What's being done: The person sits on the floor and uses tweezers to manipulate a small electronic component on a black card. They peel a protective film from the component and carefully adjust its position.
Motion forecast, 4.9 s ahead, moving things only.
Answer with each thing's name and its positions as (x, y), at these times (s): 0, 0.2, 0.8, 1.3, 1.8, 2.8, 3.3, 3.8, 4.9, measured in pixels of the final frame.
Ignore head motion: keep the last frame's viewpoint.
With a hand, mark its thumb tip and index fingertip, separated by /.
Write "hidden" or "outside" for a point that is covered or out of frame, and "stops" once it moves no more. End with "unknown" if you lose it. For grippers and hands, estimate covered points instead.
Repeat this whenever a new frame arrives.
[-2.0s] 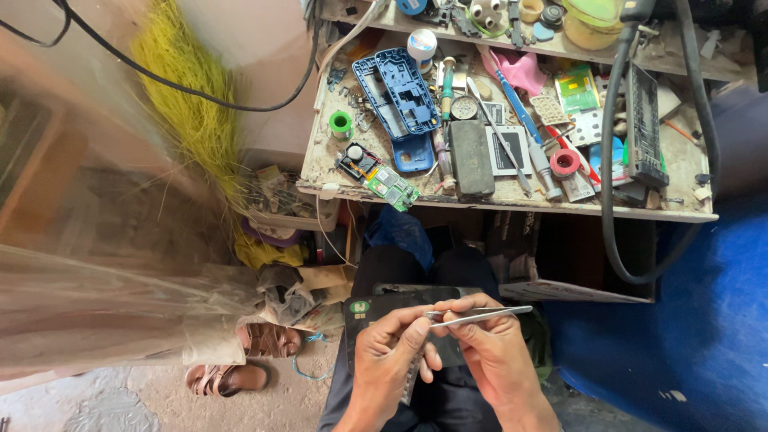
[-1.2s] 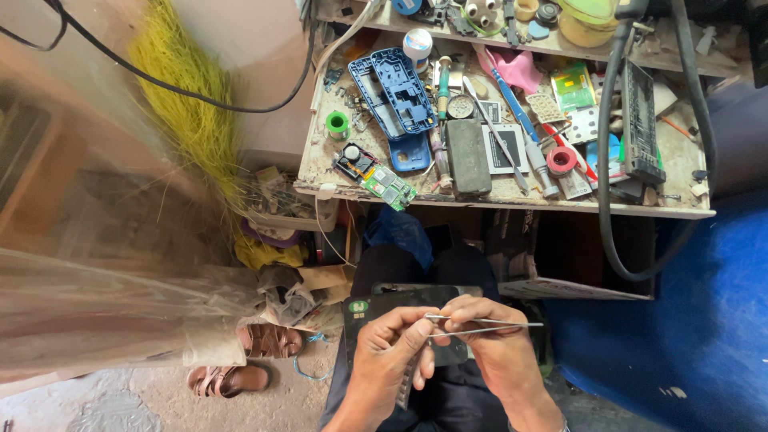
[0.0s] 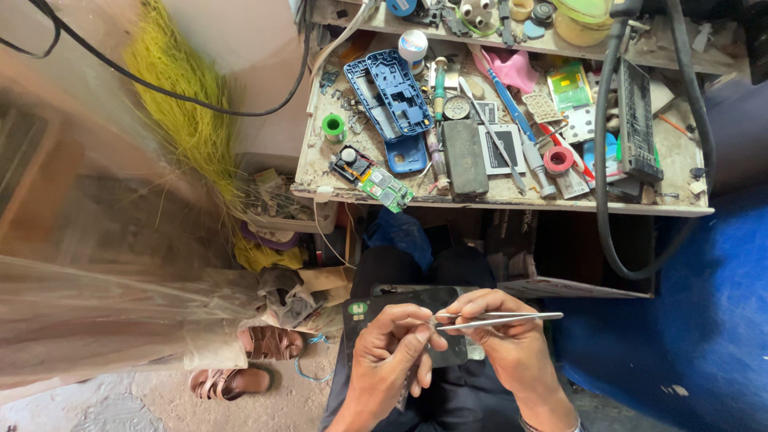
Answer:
metal tweezers: (499, 319) (498, 322) (493, 315) (490, 337) (497, 339) (562, 196) (501, 302) (492, 308) (490, 304)
left hand: (421, 331)/(428, 315) (423, 332)/(428, 315) (429, 331)/(434, 322) (425, 332)/(432, 326) (429, 341)/(438, 336) (427, 336)/(434, 319) (421, 321)/(426, 312) stops
right hand: (461, 328)/(463, 317) (459, 328)/(461, 318) (459, 326)/(457, 315) (451, 341)/(452, 335) (456, 347)/(456, 339) (549, 211)/(546, 183) (460, 309)/(458, 295) (455, 319)/(455, 304) (454, 320)/(453, 306)

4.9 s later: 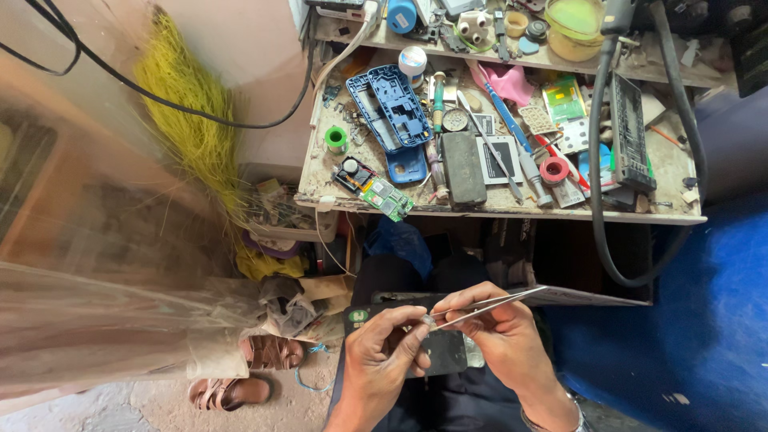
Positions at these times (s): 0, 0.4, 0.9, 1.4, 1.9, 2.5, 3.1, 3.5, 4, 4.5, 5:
metal tweezers: (490, 306) (492, 308) (487, 325) (483, 302) (490, 317) (490, 308) (492, 313) (494, 327) (492, 328) (492, 324) (487, 304)

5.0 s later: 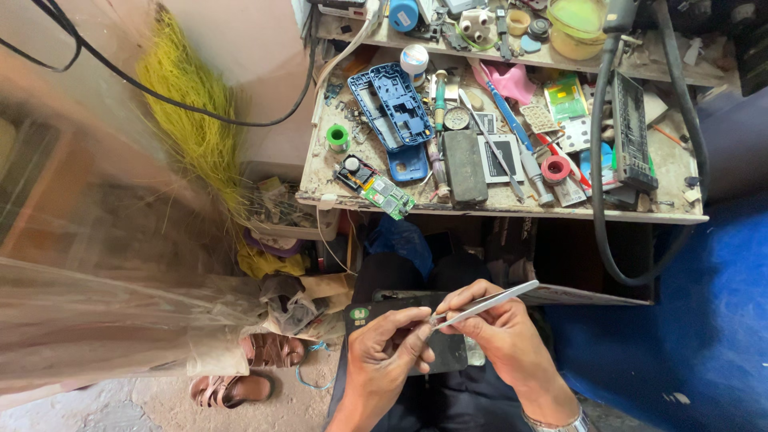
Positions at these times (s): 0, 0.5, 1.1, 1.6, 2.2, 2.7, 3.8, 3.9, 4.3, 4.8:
metal tweezers: (488, 304) (486, 318) (498, 308) (513, 150) stops
tiny silver electronic component: (434, 319) (433, 323) (432, 322) (425, 315) (428, 318) (433, 327) (432, 316) (432, 314) (480, 202) (487, 150)
left hand: (425, 331)/(428, 311) (424, 333)/(428, 317) (424, 326)/(427, 321) (420, 322)/(424, 316) (420, 330)/(425, 325) (426, 335)/(430, 336) (416, 345)/(432, 328) (407, 345)/(426, 320) (408, 337)/(410, 321) (397, 341)/(397, 314)
right hand: (457, 317)/(453, 309) (452, 334)/(451, 320) (463, 318)/(461, 311) (511, 164)/(528, 145) (434, 313)/(429, 320) (439, 320)/(439, 328) (441, 318)/(433, 314) (445, 313)/(435, 311) (487, 212)/(487, 207) (489, 155)/(490, 149)

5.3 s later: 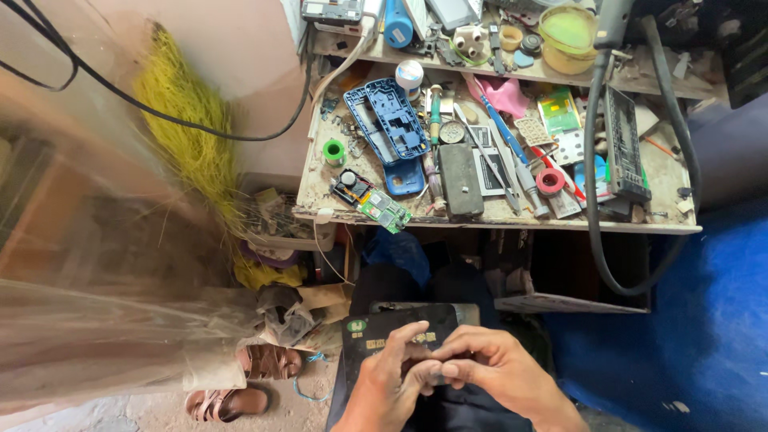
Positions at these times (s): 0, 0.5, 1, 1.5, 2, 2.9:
component carrier tape strip: (434, 367) (522, 334) (502, 322) (445, 337) (424, 338) hidden
black card with gold lettering: (402, 338) (415, 342) (378, 332) (365, 348) (352, 342) (432, 342)
left hand: (437, 367)/(425, 324) (397, 398)/(404, 299) (361, 391)/(349, 298) (348, 408)/(333, 314) (337, 401)/(319, 311) (414, 390)/(424, 310)
right hand: (446, 367)/(434, 358) (581, 336)/(567, 326) (542, 324)/(529, 317) (477, 362)/(475, 332) (442, 362)/(445, 353) (496, 354)/(496, 338)

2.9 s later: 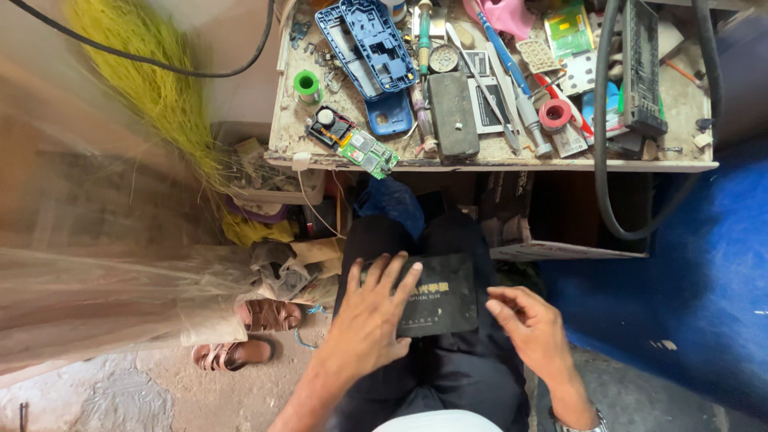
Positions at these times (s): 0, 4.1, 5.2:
left hand: (405, 343)/(415, 263) (334, 290)/(334, 271) (460, 243)/(456, 216)

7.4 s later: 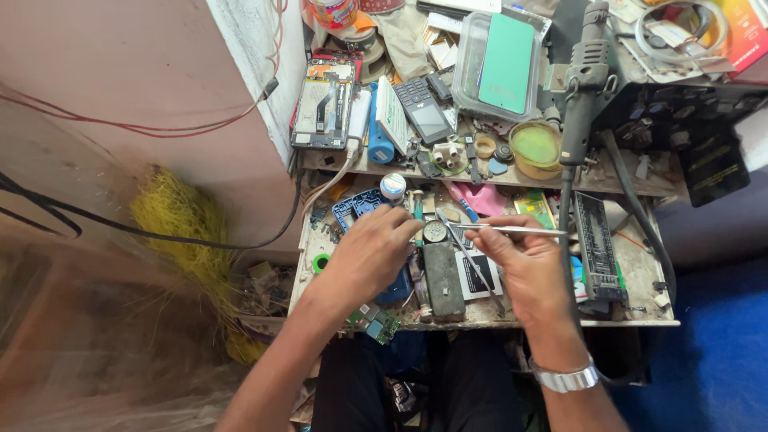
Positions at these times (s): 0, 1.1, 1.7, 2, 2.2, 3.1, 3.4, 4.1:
metal tweezers: (506, 229) (481, 221) (481, 220) (485, 220) (498, 237) (466, 331) (469, 333) (460, 335)
left hand: (413, 249)/(421, 227) (429, 235)/(429, 221) (430, 234)/(430, 220) (431, 233)/(430, 219) (428, 234)/(429, 215) (431, 318)/(438, 296) stops
right hand: (486, 232)/(489, 221) (451, 227)/(450, 222) (451, 224)/(451, 219) (456, 224)/(454, 216) (479, 244)/(479, 234) (463, 334)/(459, 321) (465, 335)/(462, 323) (465, 338)/(456, 326)

